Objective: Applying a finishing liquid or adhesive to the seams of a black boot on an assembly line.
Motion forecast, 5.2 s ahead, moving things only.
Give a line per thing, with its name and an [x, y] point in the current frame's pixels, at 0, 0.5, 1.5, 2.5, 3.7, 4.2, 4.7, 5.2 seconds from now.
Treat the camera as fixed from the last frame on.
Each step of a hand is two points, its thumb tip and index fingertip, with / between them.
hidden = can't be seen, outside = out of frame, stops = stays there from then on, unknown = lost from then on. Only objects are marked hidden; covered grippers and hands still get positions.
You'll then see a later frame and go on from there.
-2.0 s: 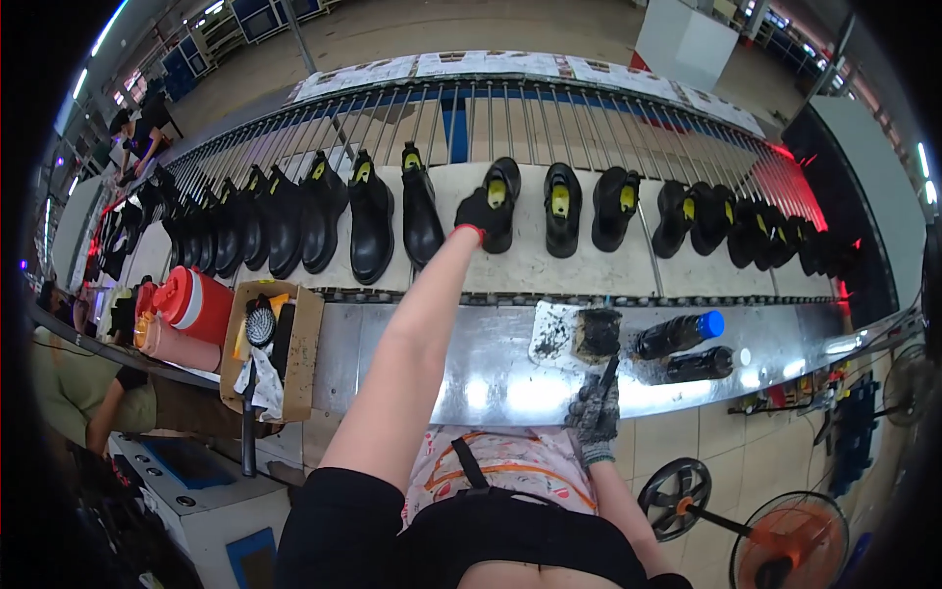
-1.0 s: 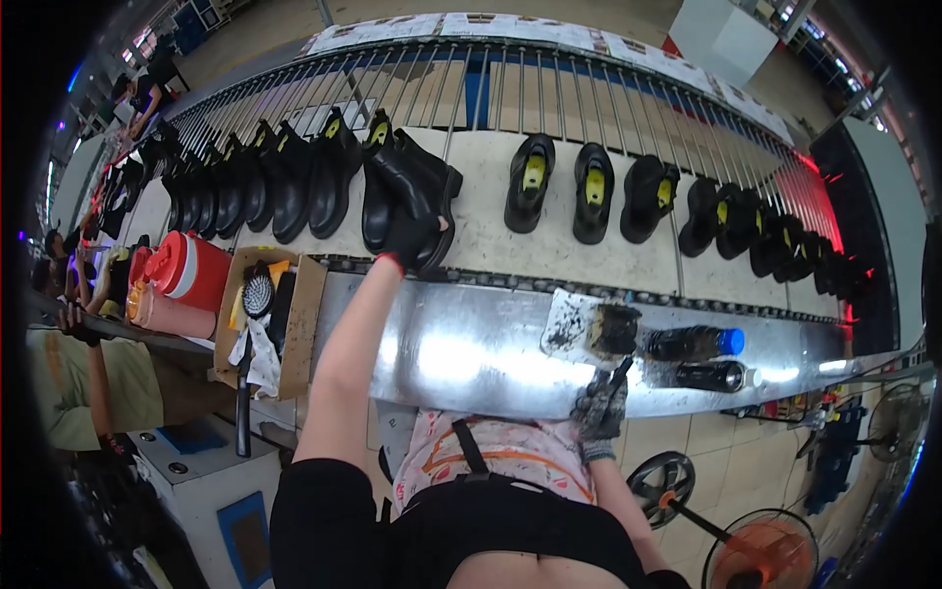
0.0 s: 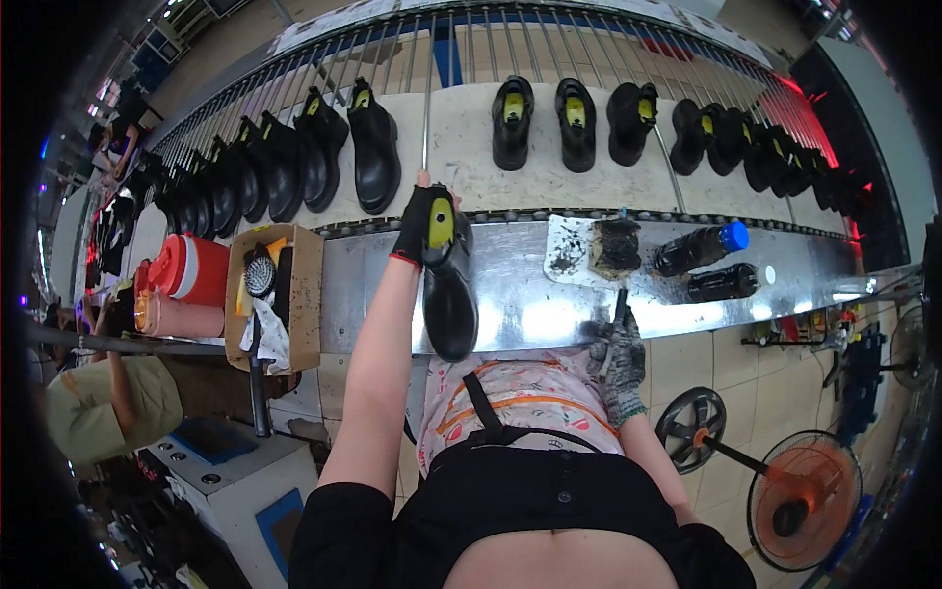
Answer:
black ankle boot with yellow lining: [447, 280] [443, 286] [452, 284] [409, 264] [440, 252] [434, 270] [458, 297] [476, 306]
black-tipped applicator pen: [618, 317] [611, 302] [547, 282] [478, 289] [543, 314] [557, 303] [553, 302] [547, 322]
left hand: [417, 171]/[452, 203] [382, 213]/[423, 270] [395, 220]/[433, 278] [325, 205]/[361, 235] [378, 184]/[385, 180] [389, 241]/[353, 232] [434, 308]/[381, 303] [459, 354]/[428, 326]
right hand: [616, 322]/[620, 304] [618, 315]/[619, 299] [573, 324]/[540, 293] [498, 302]/[481, 297] [594, 281]/[543, 304] [601, 276]/[555, 298] [589, 282]/[551, 300] [556, 330]/[541, 321]

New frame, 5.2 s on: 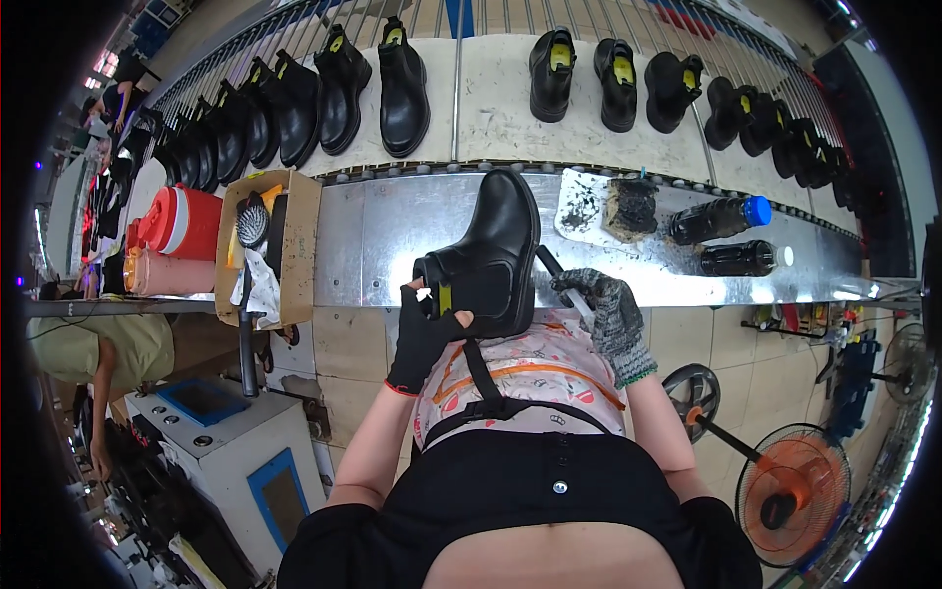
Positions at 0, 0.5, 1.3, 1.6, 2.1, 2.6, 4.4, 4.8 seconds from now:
black ankle boot with yellow lining: [489, 262] [491, 266] [508, 244] [504, 241] [491, 200] [500, 71] [520, 72] [520, 72]
black-tipped applicator pen: [565, 284] [566, 304] [602, 334] [599, 330] [629, 270] [626, 274] [635, 261] [639, 260]
crumpled stained white cloth: [256, 287] [256, 287] [256, 287] [256, 287] [256, 287] [256, 287] [256, 273] [268, 264]
left hand: [467, 313]/[434, 282] [482, 321]/[480, 298] [494, 278]/[508, 271] [481, 266]/[500, 263] [446, 212]/[483, 215] [512, 61]/[485, 65] [272, 272]/[257, 271] [266, 261]/[269, 269]
right hand: [574, 294]/[560, 282] [585, 323]/[565, 303] [615, 366]/[604, 350] [609, 360]/[599, 347] [621, 277]/[638, 254] [612, 277]/[617, 261] [618, 266]/[623, 258] [620, 268]/[624, 261]

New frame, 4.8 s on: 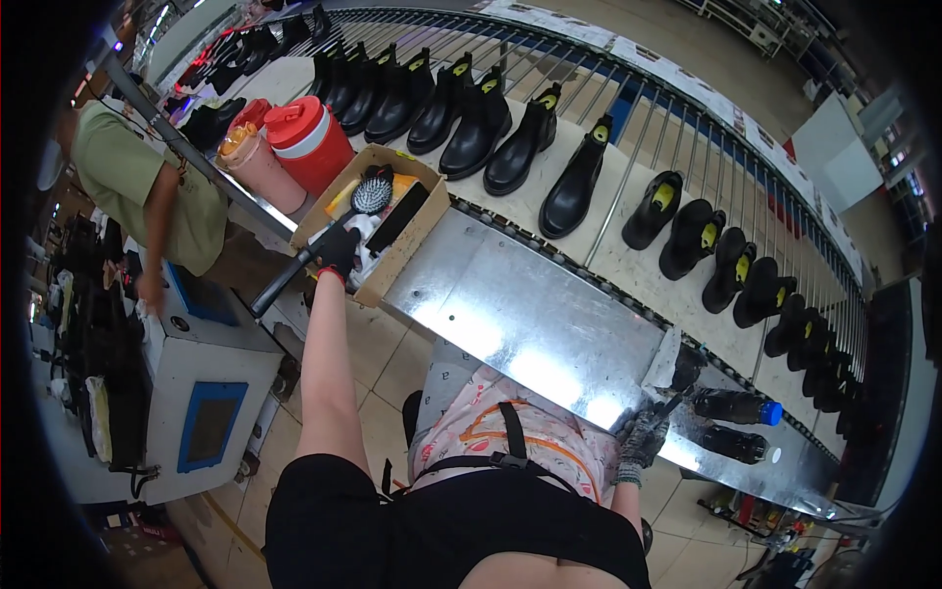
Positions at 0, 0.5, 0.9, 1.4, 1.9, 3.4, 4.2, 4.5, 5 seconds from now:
black ankle boot with yellow lining: [575, 183] [575, 183] [575, 183] [575, 183] [575, 183] [575, 183] [596, 184] [595, 181] [574, 282]
black-tipped applicator pen: [664, 412] [652, 425] [631, 400] [627, 411] [615, 399] [660, 426] [610, 383] [608, 384] [613, 375]
crumpled stained white cloth: [361, 233] [358, 273] hidden hidden hidden hidden hidden hidden hidden
left hand: [356, 227]/[352, 234] [396, 214]/[386, 208] [552, 312]/[552, 278] [592, 339]/[587, 333] [612, 355]/[611, 349] [613, 352]/[613, 350] [588, 193]/[569, 177] [595, 197]/[568, 176] [560, 295]/[537, 262]
right hand: [646, 412]/[651, 407] [633, 422]/[638, 416] [617, 404]/[623, 395] [611, 412]/[615, 403] [598, 405]/[601, 400] [631, 432]/[638, 429] [590, 385]/[599, 378] [587, 382]/[597, 375] [594, 379]/[600, 371]

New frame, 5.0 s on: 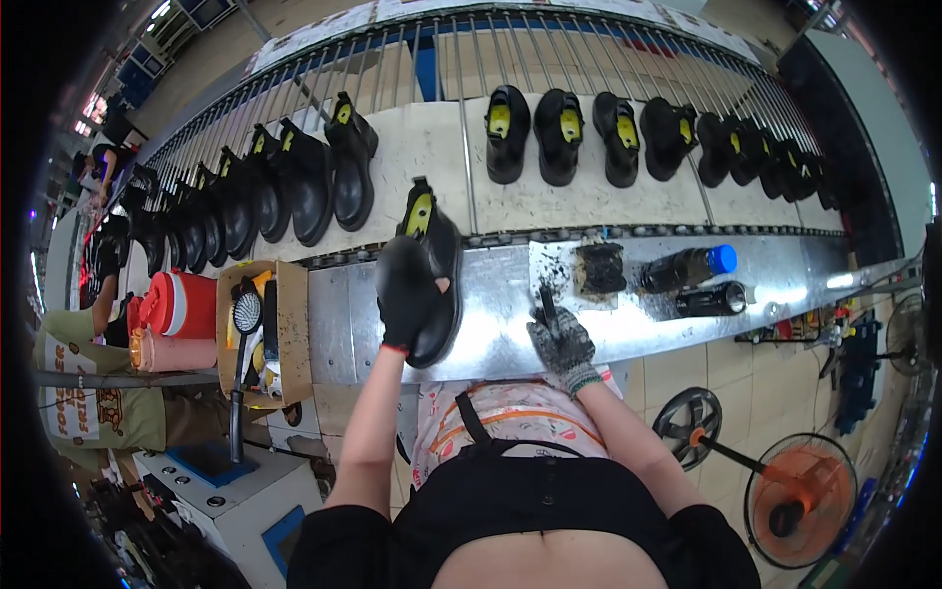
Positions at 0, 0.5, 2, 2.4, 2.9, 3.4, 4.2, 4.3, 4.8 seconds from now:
black ankle boot with yellow lining: [430, 272] [431, 309] [428, 360] [433, 359] [411, 343] [382, 303] [390, 286] [392, 286] [414, 280]
black-tipped applicator pen: [549, 311] [604, 340] [547, 324] [544, 321] [522, 313] [473, 309] [495, 332] [499, 334] [521, 334]
left hand: [442, 282]/[406, 266] [383, 212]/[419, 217] [352, 360]/[436, 345] [356, 360]/[439, 345] [325, 323]/[413, 322] [280, 275]/[352, 285] [280, 243]/[333, 247] [281, 239]/[334, 243] [335, 233]/[340, 224]
right hand: [532, 328]/[535, 315] [594, 351]/[610, 329] [582, 371]/[543, 339] [586, 365]/[543, 336] [540, 388]/[529, 328] [494, 356]/[475, 327] [507, 340]/[495, 340] [509, 337]/[498, 338] [562, 306]/[518, 325]

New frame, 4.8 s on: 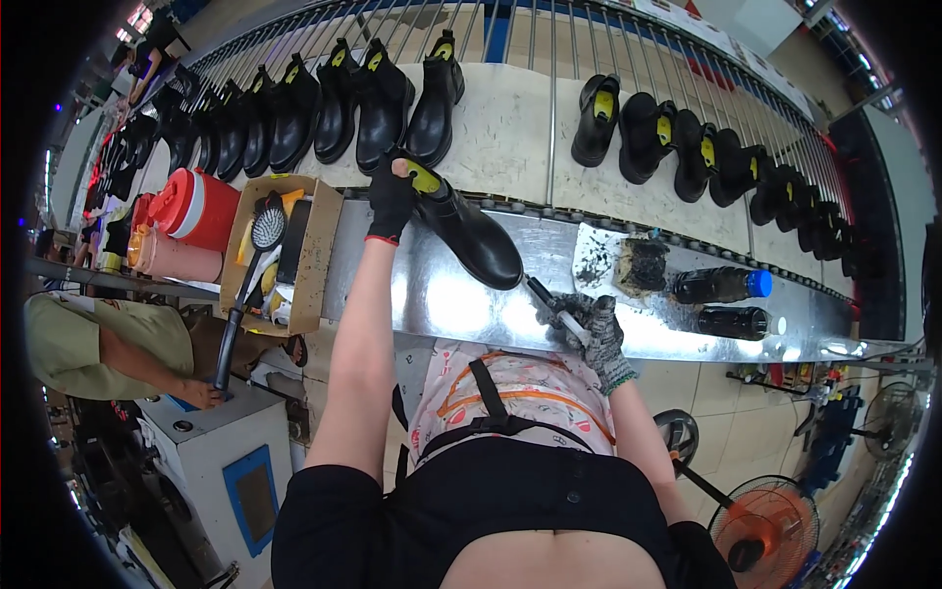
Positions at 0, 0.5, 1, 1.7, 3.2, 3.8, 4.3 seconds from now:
black ankle boot with yellow lining: [462, 228] [466, 240] [502, 283] [502, 288] [503, 256] [530, 162] [544, 104]
black-tipped applicator pen: [558, 309] [580, 293] [579, 295] [567, 332] [628, 332] [635, 314] [626, 320]
left hand: [389, 162]/[394, 156] [440, 214]/[399, 192] [490, 312]/[446, 278] [485, 361]/[475, 318] [476, 304]/[491, 278] [509, 183]/[513, 179] [538, 103]/[499, 73]
right hand: [607, 290]/[554, 300] [604, 286]/[577, 291] [591, 297]/[572, 288] [578, 339]/[561, 320] [618, 362]/[641, 327] [625, 318]/[622, 312] [618, 318]/[616, 312]

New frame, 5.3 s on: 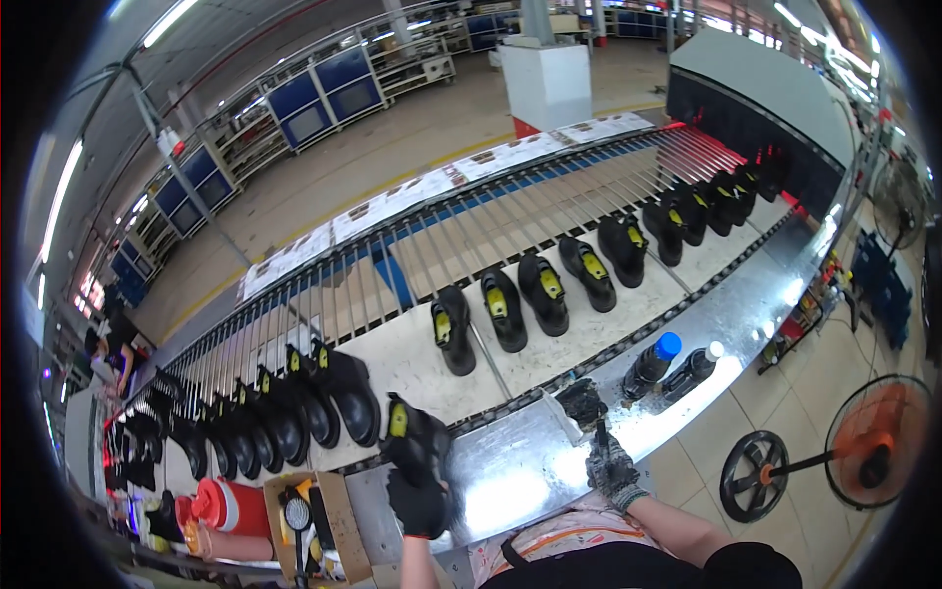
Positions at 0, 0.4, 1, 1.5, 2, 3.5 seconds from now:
black ankle boot with yellow lining: [419, 454] [456, 490] [448, 496] [442, 502] [442, 501] [413, 489]
black-tipped applicator pen: [602, 442] [602, 455] [604, 460] [583, 459] [531, 467] [484, 487]
left hand: [440, 482]/[406, 469] [430, 494]/[428, 482] [382, 426]/[422, 455] [378, 466]/[427, 500] [392, 465]/[438, 500] [332, 456]/[371, 483]
right hand: [603, 438]/[596, 450] [593, 470]/[592, 449] [605, 467]/[609, 442] [594, 475]/[585, 452] [567, 485]/[525, 475] [505, 501]/[482, 498]

